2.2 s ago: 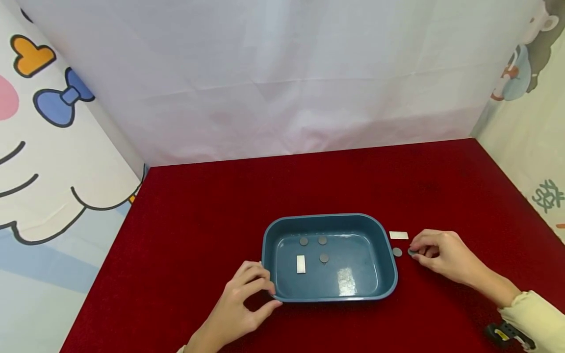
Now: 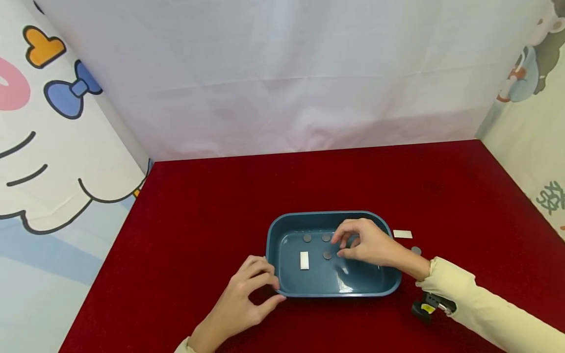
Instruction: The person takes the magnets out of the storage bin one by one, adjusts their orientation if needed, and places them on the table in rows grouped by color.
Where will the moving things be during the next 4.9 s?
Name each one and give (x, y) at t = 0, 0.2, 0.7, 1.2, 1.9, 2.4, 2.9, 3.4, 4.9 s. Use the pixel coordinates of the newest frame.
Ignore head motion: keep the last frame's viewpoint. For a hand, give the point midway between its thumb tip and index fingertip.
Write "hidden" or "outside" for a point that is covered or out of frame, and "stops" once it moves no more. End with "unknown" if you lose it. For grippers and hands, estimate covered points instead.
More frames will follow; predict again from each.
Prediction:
round gray magnet: (328, 255) (328, 255) (327, 255) (328, 258) (333, 262) (345, 257) (357, 255) (370, 251) (409, 247)
right hand: (329, 245) (325, 247) (320, 251) (319, 254) (325, 257) (339, 254) (350, 254) (363, 249) (402, 246)

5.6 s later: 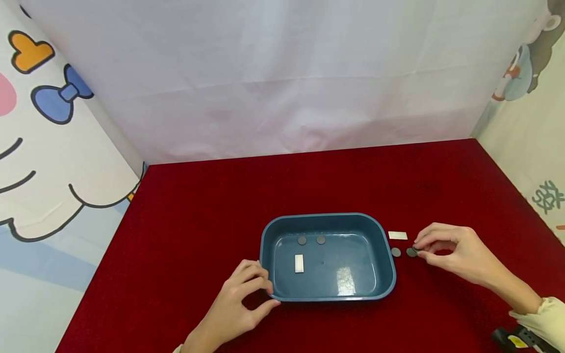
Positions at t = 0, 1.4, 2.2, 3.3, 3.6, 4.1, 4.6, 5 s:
right hand: (406, 248) (414, 252) (408, 243) (373, 235) (366, 235) (349, 235) (334, 235) (325, 237)

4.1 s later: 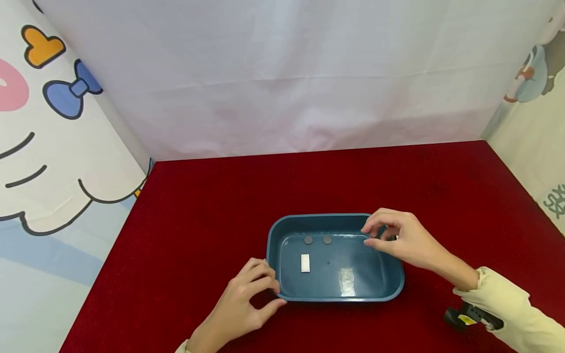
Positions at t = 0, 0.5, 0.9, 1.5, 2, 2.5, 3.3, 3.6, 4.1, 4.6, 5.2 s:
round gray magnet: (328, 240) (328, 240) (328, 240) (328, 240) (330, 244) (331, 249) (338, 249) (343, 244) (354, 242) (370, 242) (390, 245)
right hand: (357, 235) (342, 235) (332, 237) (320, 239) (319, 242) (322, 245) (331, 244) (336, 242) (346, 242) (362, 241) (380, 244)

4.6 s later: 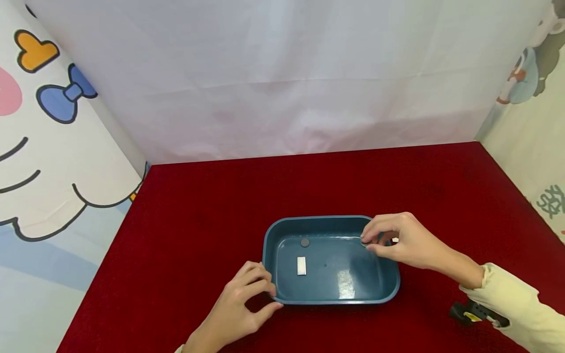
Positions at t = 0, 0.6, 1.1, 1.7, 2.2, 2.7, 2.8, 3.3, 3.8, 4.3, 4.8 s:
round gray magnet: (365, 244) (385, 246) (401, 248) (418, 249) (426, 251) (433, 250) (434, 249) (441, 251) (444, 253) (444, 255) (445, 257)
right hand: (357, 243) (376, 245) (392, 248) (408, 248) (415, 250) (422, 249) (423, 250) (430, 250) stops

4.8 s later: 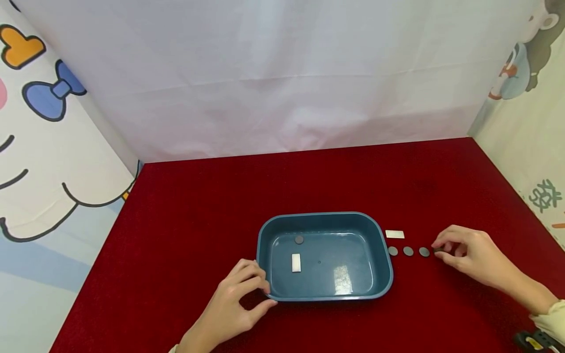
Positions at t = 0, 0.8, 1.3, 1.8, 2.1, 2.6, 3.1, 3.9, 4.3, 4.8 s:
right hand: (423, 248) (398, 235) (368, 234) (345, 235) (336, 235) (324, 234) (313, 233) (304, 236) (302, 236) (291, 234)

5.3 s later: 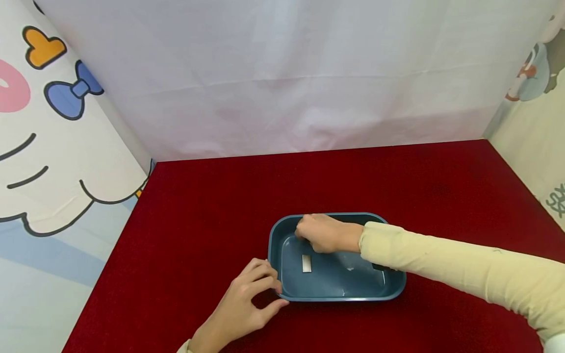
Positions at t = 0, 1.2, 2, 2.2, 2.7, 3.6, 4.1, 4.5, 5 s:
round gray magnet: hidden (313, 244) (345, 239) (357, 239) (387, 237) (425, 240) (446, 243) (459, 247) (471, 254)
right hand: (303, 238) (307, 241) (337, 238) (349, 239) (376, 238) (412, 242) (431, 243) (442, 248) (455, 252)

